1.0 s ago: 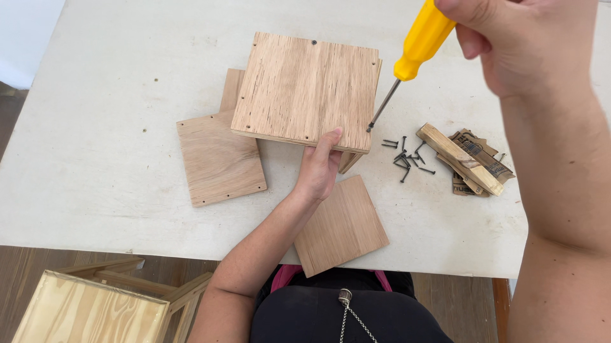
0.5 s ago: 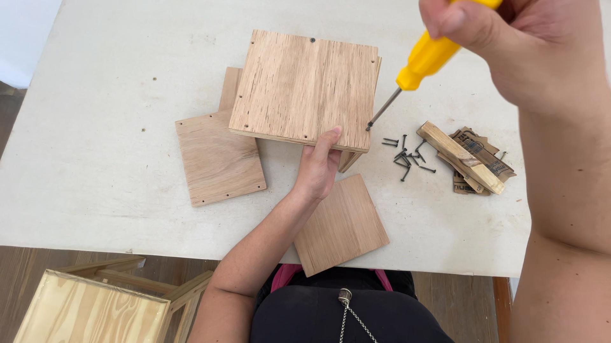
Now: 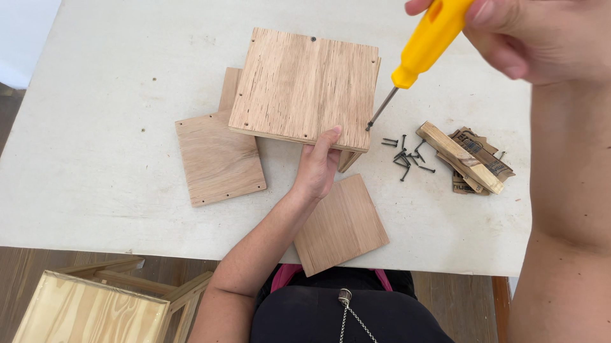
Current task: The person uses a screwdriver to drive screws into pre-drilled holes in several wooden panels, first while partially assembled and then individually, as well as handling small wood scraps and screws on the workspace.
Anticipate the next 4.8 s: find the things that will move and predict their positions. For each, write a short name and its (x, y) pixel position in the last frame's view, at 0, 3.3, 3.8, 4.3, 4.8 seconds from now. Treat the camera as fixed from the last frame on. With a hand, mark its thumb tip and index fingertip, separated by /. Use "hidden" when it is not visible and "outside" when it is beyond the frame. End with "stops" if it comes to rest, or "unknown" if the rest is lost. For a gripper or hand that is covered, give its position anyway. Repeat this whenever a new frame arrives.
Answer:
yellow-handled screwdriver: hidden hidden (415, 81) (416, 74) (451, 147)

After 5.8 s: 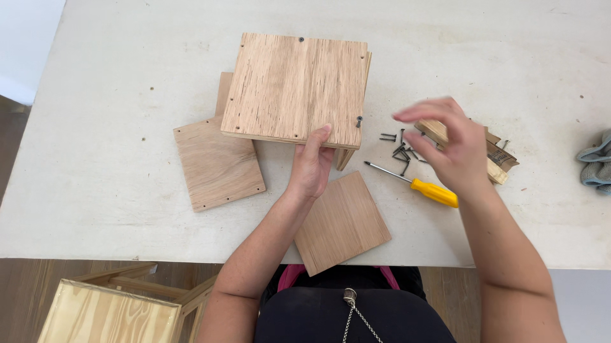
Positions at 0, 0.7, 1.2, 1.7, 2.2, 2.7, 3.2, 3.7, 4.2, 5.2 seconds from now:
yellow-handled screwdriver: (417, 185) (417, 185) (417, 185) (417, 185) (417, 185) (417, 185) (417, 185) (417, 185) (417, 185) (435, 155)
thick light plywood panel with holes: (296, 90) (298, 91) (297, 90) (293, 90) (294, 88) (301, 82) (241, 66) (281, 74) (312, 135) (317, 161)
thin plywood panel with holes on two edges: (345, 157) (345, 157) (345, 157) (345, 157) (345, 157) (364, 131) (359, 100) (366, 107) (355, 89) (355, 89)
black screw: (359, 121) (363, 122) (358, 120) (364, 116) (387, 139) hidden hidden hidden hidden hidden
black screw: (301, 39) (301, 39) (301, 39) (301, 39) (301, 39) (312, 29) (238, 7) (309, 25) (352, 111) (357, 161)
left hand: (332, 127)/(319, 109) (334, 125)/(322, 105) (332, 127)/(320, 108) (329, 127)/(318, 108) (331, 126)/(317, 109) (322, 127)/(329, 112) (284, 113)/(280, 120) (306, 122)/(302, 103) (302, 166)/(308, 157) (291, 177)/(269, 150)
right hand: (394, 139)/(399, 120) (348, 122)/(360, 103) (354, 122)/(357, 108) (353, 122)/(352, 116) (392, 148)/(391, 138) (370, 107)/(359, 62) (382, 70)/(388, 66) (368, 79)/(369, 77) (419, 191)/(413, 166) (448, 156)/(467, 139)

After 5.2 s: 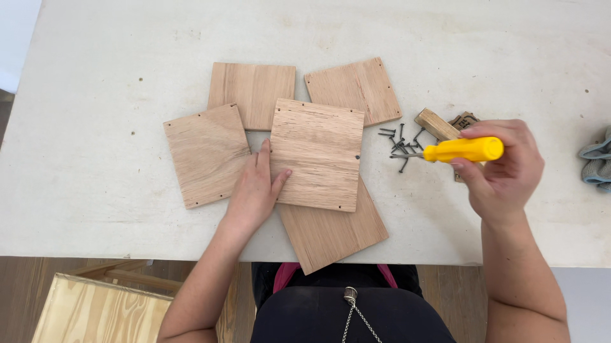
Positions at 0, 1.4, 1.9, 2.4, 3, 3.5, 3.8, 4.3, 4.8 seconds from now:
yellow-handled screwdriver: (441, 152) (386, 127) (377, 132) (389, 135) (388, 136) (391, 119) (392, 133) (390, 132) (394, 125)
left hand: (290, 171)/(267, 143) (350, 210)/(363, 194) (349, 212)/(363, 196) (349, 212)/(363, 196) (344, 208)/(363, 193) (343, 209)/(364, 193) (349, 212)/(364, 195) (344, 208)/(364, 193) (344, 208)/(364, 193)
right hand: (455, 153)/(475, 135) (392, 125)/(396, 100) (376, 142)/(391, 110) (380, 132)/(397, 115) (372, 164)/(398, 143) (420, 109)/(394, 97) (379, 128)/(387, 133) (400, 140)/(378, 129) (385, 139)/(400, 118)

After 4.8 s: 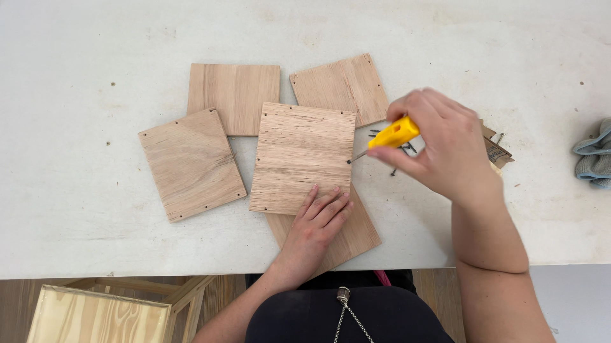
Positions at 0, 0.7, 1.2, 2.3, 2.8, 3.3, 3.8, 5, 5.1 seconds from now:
yellow-handled screwdriver: (380, 142) (378, 156) (380, 167) (407, 174) (420, 211) (419, 216) stops
thick light plywood panel with holes: (304, 158) (303, 161) (304, 162) (305, 161) (302, 163) (304, 162) (304, 161) (276, 151) (283, 162)
black screw: (348, 161) (350, 163) (350, 164) (350, 164) (350, 164) (350, 164) (350, 162) (329, 147) (334, 171)
left hand: (332, 220)/(353, 204) (334, 221)/(353, 207) (333, 222)/(353, 207) (340, 218)/(351, 202) (336, 229)/(345, 216) (332, 221)/(341, 210) (330, 222)/(341, 213) (292, 206)/(297, 177) (275, 205)/(277, 174)
right hand: (371, 155)/(387, 132) (392, 157)/(380, 138) (364, 149)/(382, 95) (428, 164)/(418, 138) (435, 220)/(444, 206) (359, 156)/(360, 149) (346, 162)/(354, 155) (334, 174)/(315, 132) (326, 179)/(310, 134)

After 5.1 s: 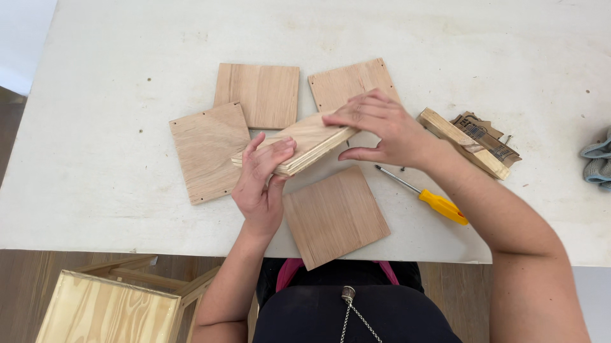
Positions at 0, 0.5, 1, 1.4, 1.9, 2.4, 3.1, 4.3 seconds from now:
thick light plywood panel with holes: (301, 141) (304, 153) (318, 169) stops
black screw: (347, 143) (339, 145) (352, 173) (363, 176) (361, 177) (361, 173) stops
left hand: (293, 174)/(296, 149) (284, 196)/(289, 172) (318, 230)/(331, 221) (328, 228)/(342, 219) stops
right hand: (339, 162)/(325, 119) (347, 200)/(333, 123) (360, 193)/(360, 184) (365, 184)/(372, 181) (365, 187)/(370, 183) (361, 176)/(361, 165) (359, 178)/(361, 175) (351, 186)/(360, 162)

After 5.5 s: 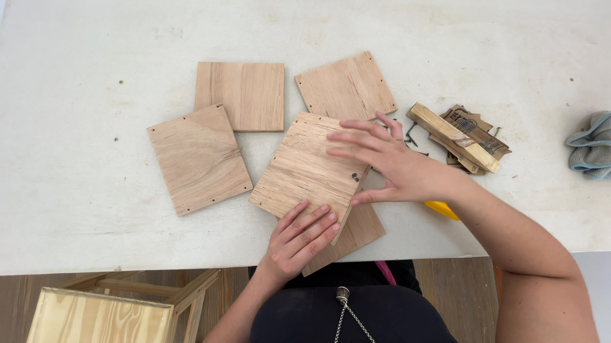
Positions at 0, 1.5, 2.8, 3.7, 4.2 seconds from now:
thick light plywood panel with holes: (318, 175) (279, 129) outside (303, 18) (303, 18)
left hand: (325, 235)/(337, 226) (259, 170)/(240, 147) (314, 19)/(341, 5) (327, 155)/(350, 98) (322, 281)/(314, 215)
right hand: (352, 203)/(324, 163) (417, 158)/(416, 150) (436, 154)/(435, 148) (427, 162)/(426, 151) (367, 234)/(357, 211)

